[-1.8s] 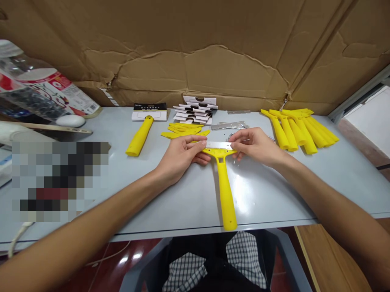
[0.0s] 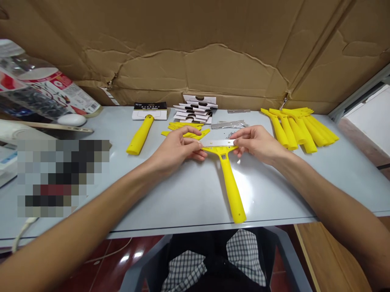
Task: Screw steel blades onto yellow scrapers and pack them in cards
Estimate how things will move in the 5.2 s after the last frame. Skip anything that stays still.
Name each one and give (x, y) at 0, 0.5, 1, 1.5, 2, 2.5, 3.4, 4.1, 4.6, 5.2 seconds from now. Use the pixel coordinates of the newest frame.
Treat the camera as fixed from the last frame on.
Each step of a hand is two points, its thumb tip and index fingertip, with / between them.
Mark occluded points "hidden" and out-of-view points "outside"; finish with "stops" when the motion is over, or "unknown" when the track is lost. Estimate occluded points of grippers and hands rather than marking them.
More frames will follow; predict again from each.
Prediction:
yellow scraper body: (230, 180) (231, 178) (230, 179) (230, 178) (229, 178) (229, 178) (228, 180) (230, 179) (228, 180) (223, 184)
yellow clamp plate: hidden hidden (190, 128) (181, 119) (221, 140) (220, 143) (218, 146) (220, 145) (221, 147) (220, 149)
left hand: (205, 146)/(201, 135) (184, 128)/(185, 125) (188, 136)/(195, 134) (183, 121)/(181, 103) (206, 135)/(205, 136) (208, 140)/(206, 140) (209, 146)/(197, 136) (209, 144)/(209, 150) (210, 145)/(210, 151) (206, 147)/(208, 152)
right hand: (229, 145)/(230, 141) (234, 143)/(232, 139) (233, 143)/(230, 140) (233, 144)/(230, 140) (233, 142)/(232, 139) (233, 142)/(232, 138) (227, 144)/(228, 139) (231, 145)/(231, 137) (230, 147)/(231, 140) (258, 125)/(255, 125)

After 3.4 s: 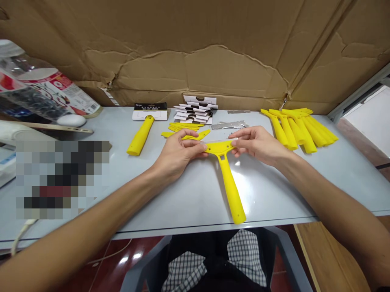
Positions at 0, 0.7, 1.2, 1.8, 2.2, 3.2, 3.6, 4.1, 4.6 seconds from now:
yellow scraper body: (229, 180) (231, 180) (228, 180) (223, 184) (223, 184) (223, 186) (226, 189) stops
steel blade: hidden hidden (221, 142) (220, 144) (220, 144) (219, 145) (216, 146) (213, 148) (213, 147)
left hand: (210, 147)/(197, 137) (209, 144)/(209, 151) (210, 146)/(211, 152) (207, 147)/(209, 152) (206, 146)/(209, 152) (208, 147)/(210, 153) (213, 149)/(213, 157) stops
right hand: (227, 145)/(228, 140) (231, 145)/(231, 137) (230, 147)/(231, 140) (258, 125)/(255, 126) (253, 136)/(247, 137) (249, 139)/(245, 142) (224, 148)/(221, 151) (216, 154)/(213, 157) (234, 152)/(215, 154)

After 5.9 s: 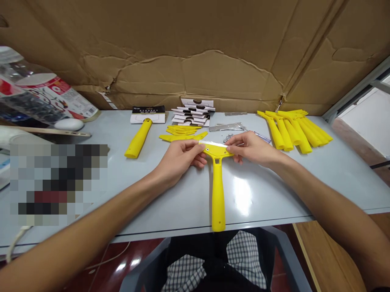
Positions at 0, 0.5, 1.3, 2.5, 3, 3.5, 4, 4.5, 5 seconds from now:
yellow scraper body: (218, 187) (218, 187) (204, 171) (192, 167) (191, 167) (194, 170) stops
steel blade: (215, 144) (217, 144) (217, 133) (220, 132) (220, 136) (218, 137) (215, 134) stops
yellow clamp plate: (216, 150) (216, 150) (216, 141) (216, 137) (216, 141) (215, 142) (212, 140) stops
small screw: (208, 149) (206, 149) hidden (212, 136) (208, 138) stops
small screw: hidden hidden hidden hidden hidden hidden (230, 142) (221, 148) (222, 149)
left hand: (207, 145)/(208, 151) (206, 145)/(207, 150) (217, 168)/(211, 140) (212, 162)/(202, 166) (208, 161)/(198, 166) (211, 167)/(201, 169) stops
right hand: (226, 149)/(224, 152) (222, 151)/(221, 153) (221, 145)/(225, 147) (240, 130)/(241, 134) (242, 141)/(236, 143) (243, 143)/(239, 145) (230, 140)/(228, 141) (222, 148)/(220, 148) (221, 149)/(224, 139)

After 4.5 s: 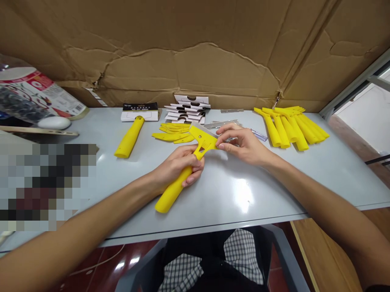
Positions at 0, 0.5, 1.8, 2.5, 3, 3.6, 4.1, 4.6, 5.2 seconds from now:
small screw: (200, 136) (200, 137) (201, 137) (199, 136) (196, 133) (192, 132) stops
small screw: (216, 146) (217, 147) (216, 148) (216, 144) (214, 142) (210, 138) stops
clear-handled screwdriver: (257, 134) (257, 134) (257, 134) (253, 132) (251, 131) (240, 133) (240, 135) (236, 140) (233, 135)
right hand: (217, 146)/(215, 146) (216, 147)/(219, 136) (215, 147)/(219, 136) (235, 125)/(236, 123) (256, 134)/(247, 131) (243, 137)/(230, 138) (243, 139)/(231, 139) (239, 143)/(229, 147) (236, 138)/(226, 140)

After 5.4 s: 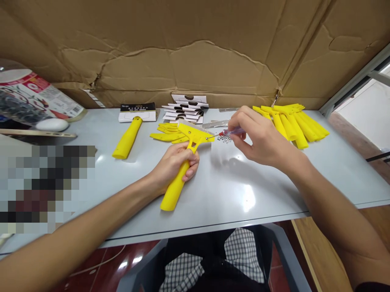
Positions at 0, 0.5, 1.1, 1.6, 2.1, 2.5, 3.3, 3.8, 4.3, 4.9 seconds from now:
right hand: (234, 134)/(228, 136) (232, 135)/(232, 133) (231, 135)/(233, 129) (234, 137)/(234, 130) (233, 137)/(232, 132) (234, 137)/(235, 132) (234, 138)/(237, 133) (235, 137)/(236, 130) (234, 135)/(236, 132) (232, 136)/(237, 134)

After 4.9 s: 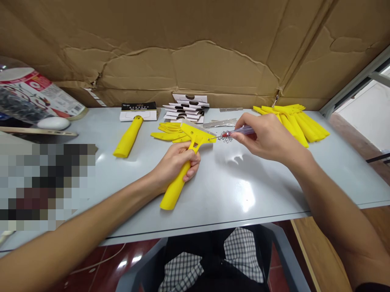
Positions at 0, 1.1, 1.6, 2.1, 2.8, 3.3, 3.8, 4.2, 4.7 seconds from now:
clear-handled screwdriver: (233, 133) (234, 136) (233, 137) (234, 138) (234, 141) (234, 143) (247, 125) (252, 126) (251, 128)
left hand: (202, 159)/(191, 162) (202, 161)/(194, 161) (204, 161)/(194, 161) (202, 161)/(193, 161) (203, 160)/(193, 163) (203, 161)/(194, 163) (204, 154)/(193, 160) (203, 154)/(193, 158) (204, 139)/(200, 145)
right hand: (232, 136)/(237, 133) (236, 139)/(234, 136) (229, 135)/(237, 141) (232, 139)/(236, 142) (233, 142)/(226, 140) (231, 146)/(222, 145) (250, 129)/(241, 128) (254, 129)/(248, 128) (254, 131)/(247, 129)

